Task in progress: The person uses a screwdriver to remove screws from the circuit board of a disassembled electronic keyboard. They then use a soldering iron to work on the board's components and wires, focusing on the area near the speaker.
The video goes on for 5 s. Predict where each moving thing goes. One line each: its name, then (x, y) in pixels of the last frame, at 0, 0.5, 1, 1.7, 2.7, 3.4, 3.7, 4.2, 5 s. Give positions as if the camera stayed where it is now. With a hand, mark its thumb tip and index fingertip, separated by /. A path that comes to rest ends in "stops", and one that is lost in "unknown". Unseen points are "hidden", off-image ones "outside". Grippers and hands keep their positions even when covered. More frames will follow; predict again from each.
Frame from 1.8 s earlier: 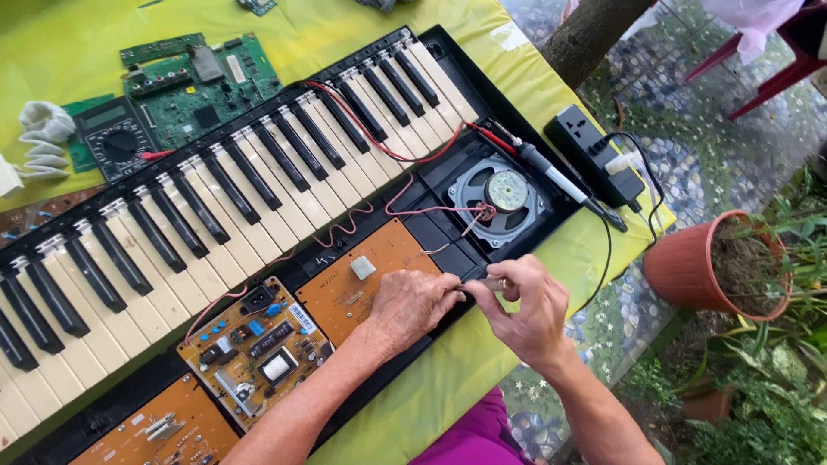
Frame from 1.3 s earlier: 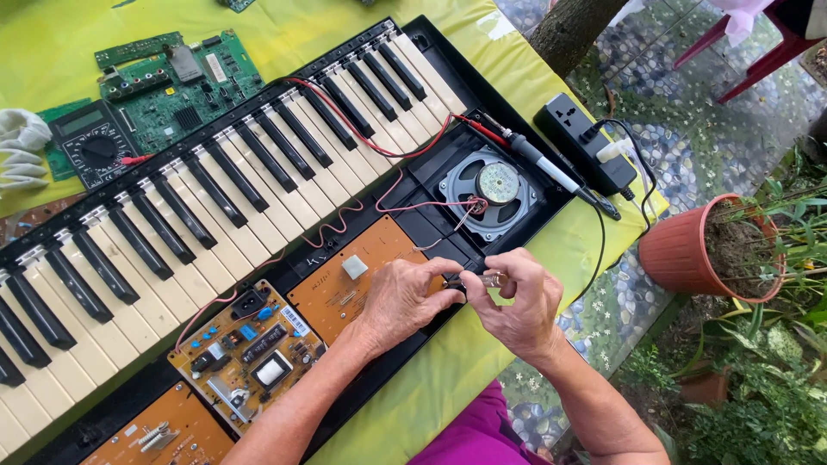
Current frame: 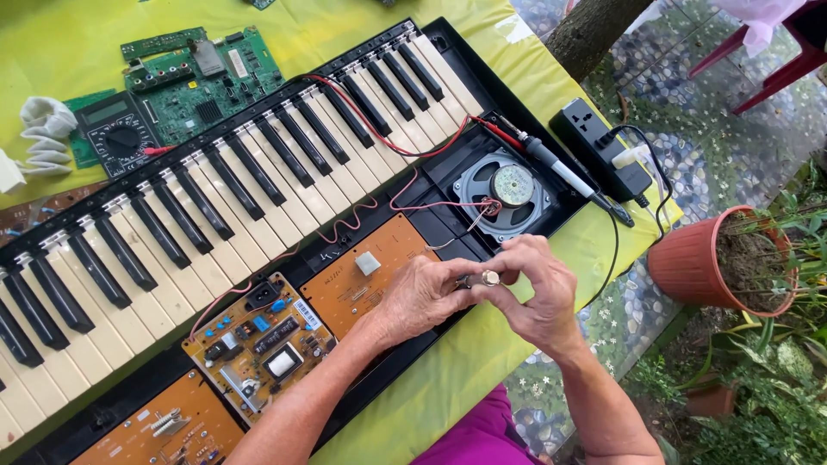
clear-handled tester screwdriver with brass cap: (481, 279) (487, 278) (478, 275) (476, 264) (255, 252) (272, 259) (267, 260) (293, 267) (304, 270)
left hand: (483, 290)/(485, 275) (407, 242)/(426, 242) (373, 236)/(418, 233) (412, 248)/(435, 230) (269, 268)/(295, 250) (286, 276)/(310, 256) (281, 276)/(305, 258) (303, 282)/(323, 266) (312, 284)/(331, 266)
right hand: (470, 288)/(486, 265) (471, 281)/(471, 266) (469, 280)/(459, 261) (439, 258)/(435, 261) (403, 253)/(413, 257) (399, 253)/(416, 258) (400, 266)/(415, 257) (402, 254)/(419, 260) (414, 248)/(420, 262)

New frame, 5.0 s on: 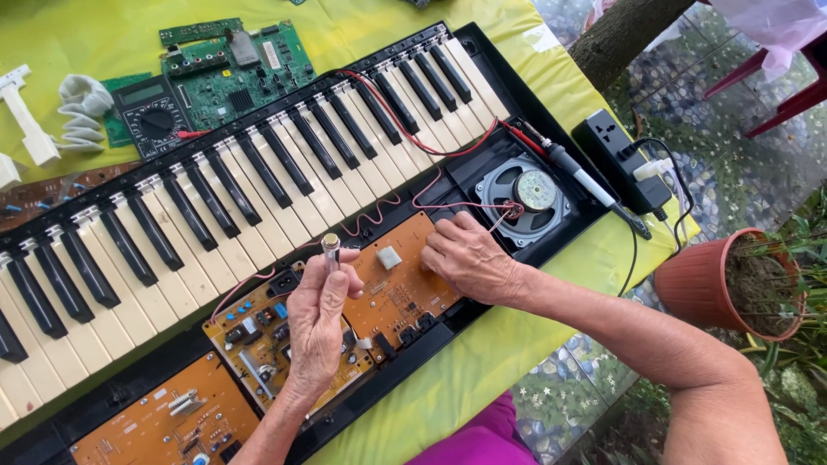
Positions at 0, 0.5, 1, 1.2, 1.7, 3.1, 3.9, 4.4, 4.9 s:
clear-handled tester screwdriver with brass cap: (332, 257) (343, 257) (458, 263) (486, 248) (485, 265) (461, 257) (463, 259) (462, 254) (462, 248)
left hand: (339, 272)/(357, 256) (348, 267)/(365, 254) (448, 270)/(466, 261) (469, 279)/(470, 236) (427, 268)/(424, 260) (426, 264)/(423, 258) (426, 269)/(423, 258) (423, 265)/(423, 259) (444, 266)/(434, 254)
right hand: (435, 245)/(440, 259) (418, 255)/(436, 260) (457, 275)/(441, 253) (470, 262)/(465, 243) (472, 271)/(477, 256) (454, 255)/(447, 253) (436, 260)/(439, 247) (456, 252)/(451, 248) (441, 242)/(435, 225)

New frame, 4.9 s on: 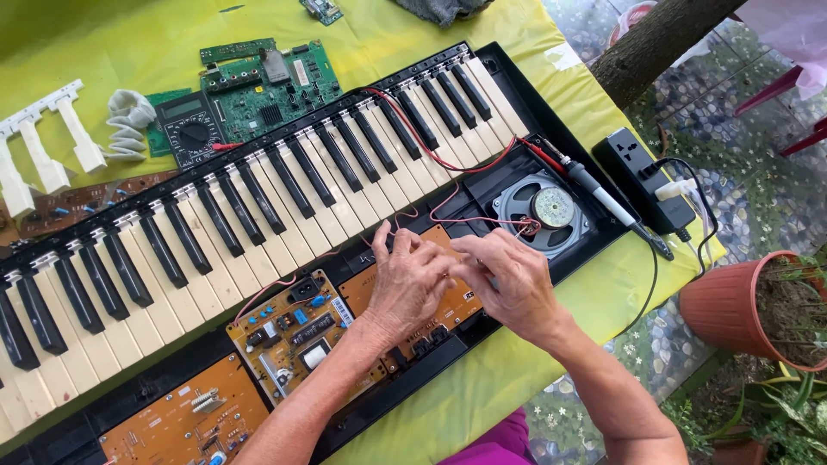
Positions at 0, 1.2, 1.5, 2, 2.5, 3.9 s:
clear-handled tester screwdriver with brass cap: (476, 266) (462, 274) (466, 279) (463, 277) (467, 297) (471, 288)
left hand: (458, 282)/(448, 269) (469, 285)/(450, 280) (463, 282)/(452, 281) (364, 271)/(365, 263) (156, 344)/(151, 326) outside
right hand: (454, 260)/(449, 243) (445, 287)/(451, 264) (451, 290)/(444, 276) (445, 285)/(450, 267) (458, 298)/(466, 291) (469, 284)/(472, 272)

